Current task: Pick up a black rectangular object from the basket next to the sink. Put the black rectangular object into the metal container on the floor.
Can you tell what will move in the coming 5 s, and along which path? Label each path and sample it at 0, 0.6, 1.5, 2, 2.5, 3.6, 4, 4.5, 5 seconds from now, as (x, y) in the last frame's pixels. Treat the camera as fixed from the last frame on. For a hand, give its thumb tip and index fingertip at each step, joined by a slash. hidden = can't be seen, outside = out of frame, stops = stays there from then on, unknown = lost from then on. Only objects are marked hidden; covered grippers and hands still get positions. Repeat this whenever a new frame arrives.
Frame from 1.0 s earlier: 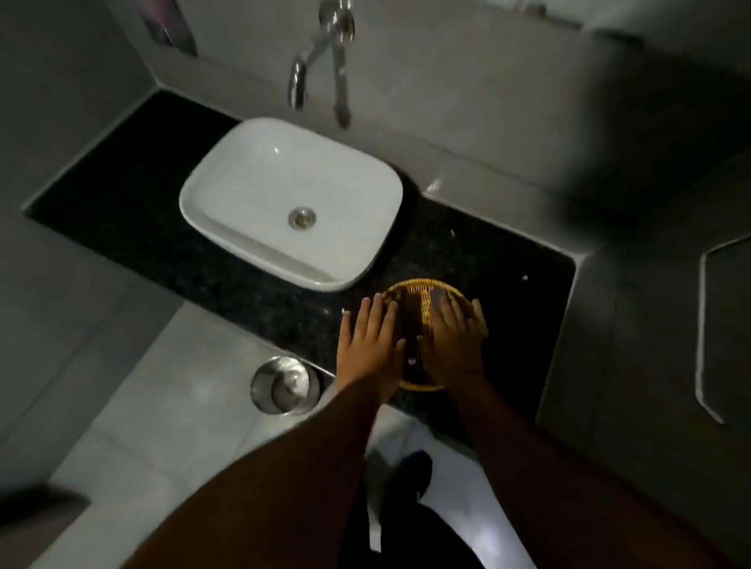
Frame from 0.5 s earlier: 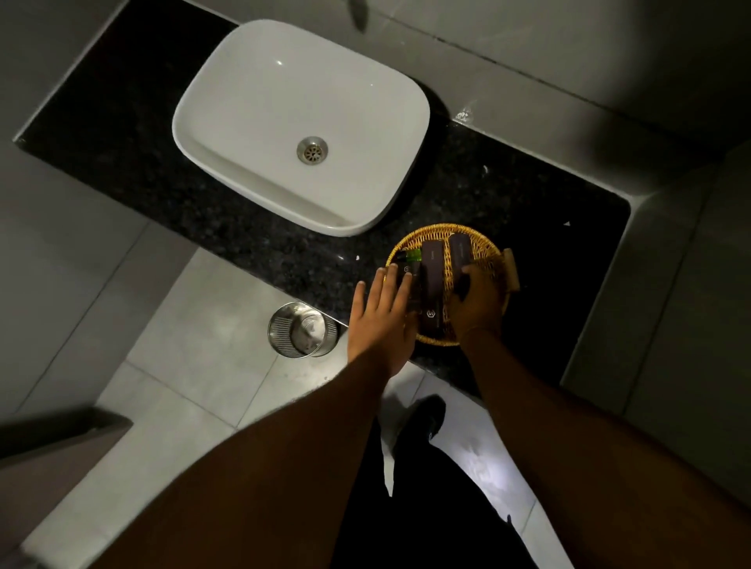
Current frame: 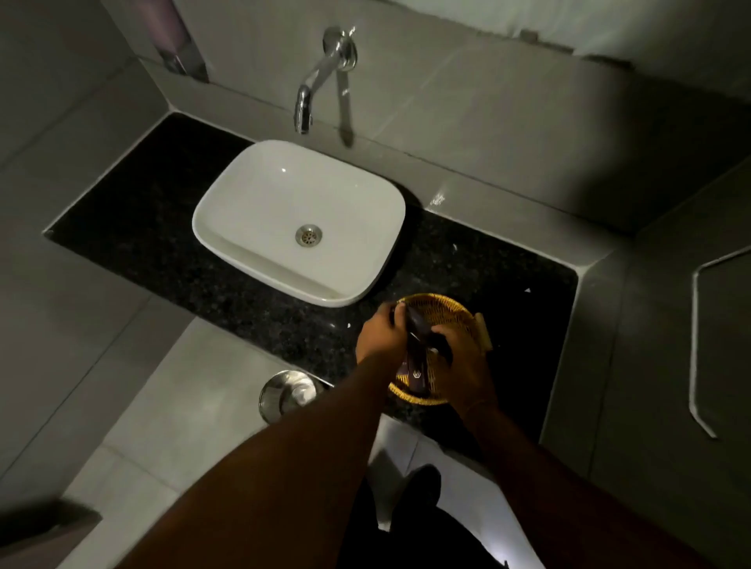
black rectangular box: (426, 333) (413, 340) (415, 340) (403, 331) (369, 385) (278, 414) (263, 435) (275, 412) (290, 399)
white toothbrush: hidden hidden hidden hidden hidden (358, 414) (352, 388) (346, 380) (339, 369)
small toothpaste tube: hidden hidden hidden hidden hidden (370, 406) (370, 383) (363, 377) (357, 371)
left hand: (402, 305)/(402, 311) (376, 316)/(385, 332) (375, 326)/(397, 342) (411, 339)/(411, 326) (377, 410)/(384, 373) (276, 435)/(285, 415) (251, 455)/(239, 449) (260, 419)/(254, 422) (260, 415)/(259, 411)
right hand: (430, 345)/(431, 338) (434, 367)/(428, 348) (450, 372)/(433, 347) (427, 336)/(424, 321) (383, 363)/(384, 376) (374, 393)/(381, 413) (373, 374)/(374, 393) (368, 371)/(371, 394) (366, 364)/(363, 382)

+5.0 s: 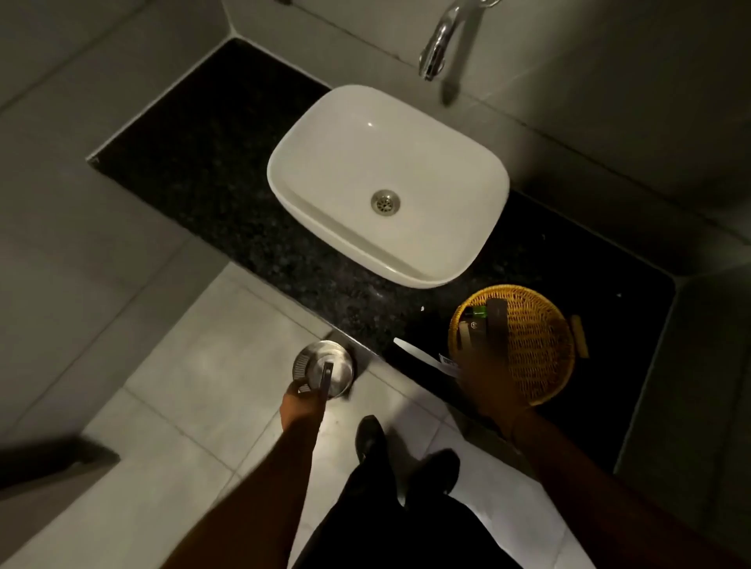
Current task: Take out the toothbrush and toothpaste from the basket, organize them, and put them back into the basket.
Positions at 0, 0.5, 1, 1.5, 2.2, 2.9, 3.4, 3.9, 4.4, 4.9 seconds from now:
white toothbrush: (427, 358) (483, 361) (514, 356) (544, 351) (542, 343) (535, 349) (522, 350) (520, 343) stops
small toothpaste tube: (449, 363) (504, 369) (538, 369) (556, 352) (551, 336) (563, 359) (571, 357) (538, 357) (541, 349) (543, 350)
left hand: (326, 392)/(325, 388) (312, 345)/(318, 340) (544, 375)/(545, 357) (530, 356)/(529, 357) (536, 350)/(553, 317) (531, 341)/(528, 344) (522, 340)/(517, 339) (515, 335)/(514, 342) (520, 338)/(518, 343) (528, 328)/(524, 322)
right hand: (459, 356)/(457, 376) (517, 365)/(509, 381) (555, 357)/(542, 369) (559, 352)/(551, 354) (562, 324)/(554, 324) (575, 343)/(578, 329) (566, 367)/(573, 366) (557, 362)/(553, 356) (553, 341)/(553, 346) (563, 337)/(562, 339)

